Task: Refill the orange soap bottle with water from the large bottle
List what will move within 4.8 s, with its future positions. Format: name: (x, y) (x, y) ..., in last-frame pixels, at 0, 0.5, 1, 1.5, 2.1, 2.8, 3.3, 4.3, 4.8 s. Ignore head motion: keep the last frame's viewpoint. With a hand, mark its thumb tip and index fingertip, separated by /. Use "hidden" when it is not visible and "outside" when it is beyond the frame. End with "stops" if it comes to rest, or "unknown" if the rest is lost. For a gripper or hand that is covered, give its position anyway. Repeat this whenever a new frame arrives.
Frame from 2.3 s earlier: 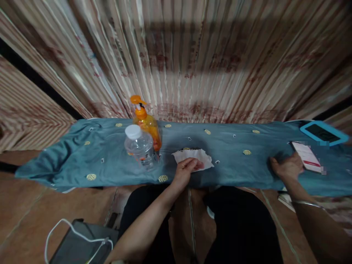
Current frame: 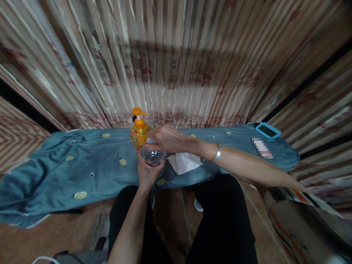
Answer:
white bottle cap: (151, 139) (149, 139) (145, 140) (145, 141) (144, 141) (143, 141) (156, 129) (205, 157) hidden
right hand: (149, 151)/(151, 142) (140, 144)/(153, 140) (140, 147)/(147, 139) (145, 150)/(145, 140) (146, 149)/(149, 140) (147, 147)/(147, 140) (156, 137)/(154, 131) (201, 161)/(204, 156) (170, 139)/(171, 132)

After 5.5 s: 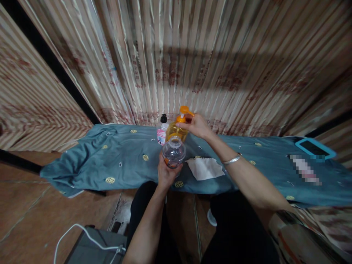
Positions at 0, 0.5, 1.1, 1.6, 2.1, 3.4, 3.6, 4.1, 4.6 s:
orange soap bottle: (177, 132) (209, 151) (214, 152) (212, 151) stops
orange pump with tube: (182, 117) (216, 127) (221, 135) (223, 134) (227, 131) stops
left hand: (181, 163)/(167, 151) (182, 164)/(158, 147) (220, 167)/(202, 139) (216, 157)/(206, 143) stops
right hand: (175, 124)/(178, 120) (208, 133)/(210, 129) (210, 139)/(211, 134) (212, 140)/(208, 135) (216, 142)/(212, 138) (213, 144)/(220, 134) (218, 141)/(216, 135) (218, 143)/(218, 131) (214, 144)/(219, 131)

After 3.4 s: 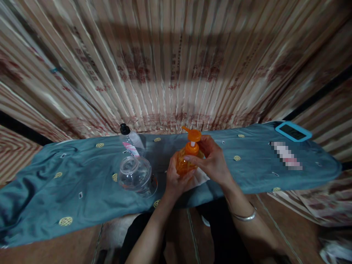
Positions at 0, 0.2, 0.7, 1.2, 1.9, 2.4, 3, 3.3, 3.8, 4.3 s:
orange pump with tube: (193, 145) (191, 145) (193, 145) (193, 145) (198, 142) (237, 95) (252, 85) (256, 87) (266, 89) hidden
right hand: (185, 159)/(193, 143) (188, 156)/(187, 146) (188, 160)/(190, 140) (185, 160)/(192, 139) (194, 153)/(195, 140) (229, 110)/(244, 87) (243, 103)/(253, 80) (247, 101)/(255, 80) (252, 100)/(264, 80) unknown

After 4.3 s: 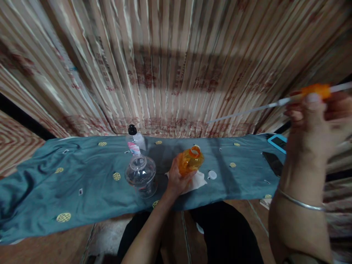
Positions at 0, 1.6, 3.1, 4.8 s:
large clear water bottle: (142, 175) (142, 175) hidden (239, 205)
left hand: (195, 170)/(184, 155) (194, 179)/(178, 157) unknown

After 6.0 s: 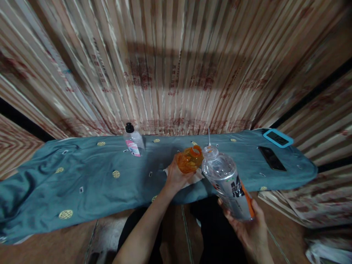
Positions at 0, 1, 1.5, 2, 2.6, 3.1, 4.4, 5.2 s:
large clear water bottle: (228, 183) (237, 190) (240, 192) (242, 193) (238, 193) (242, 193) (249, 196) (257, 198)
orange soap bottle: (190, 159) (192, 161) (192, 161) (193, 161) (194, 161) (195, 161) (197, 162) (199, 163)
left hand: (195, 171)/(186, 156) (196, 172)/(187, 155) (196, 173)/(186, 155) (197, 173)/(187, 156) (198, 173)/(188, 155) (198, 173)/(188, 156) (200, 174)/(191, 157) (202, 175)/(193, 157)
right hand: (247, 198)/(234, 191) (266, 208)/(246, 199) (274, 215)/(253, 201) (275, 215)/(257, 200) (269, 215)/(249, 203) (274, 216)/(254, 199) (279, 215)/(263, 198) (292, 220)/(272, 202)

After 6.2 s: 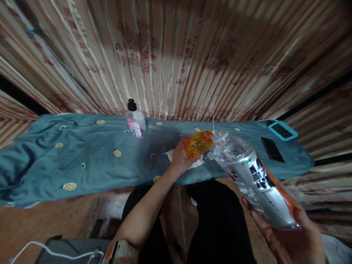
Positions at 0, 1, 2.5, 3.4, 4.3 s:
large clear water bottle: (254, 180) (256, 182) (253, 183) (254, 184) (245, 183)
orange soap bottle: (198, 144) (198, 144) (196, 143) (196, 143) (191, 143)
right hand: (290, 203)/(268, 187) (298, 207)/(276, 190) (300, 210)/(274, 193) (303, 211)/(278, 194) (299, 215)/(266, 194)

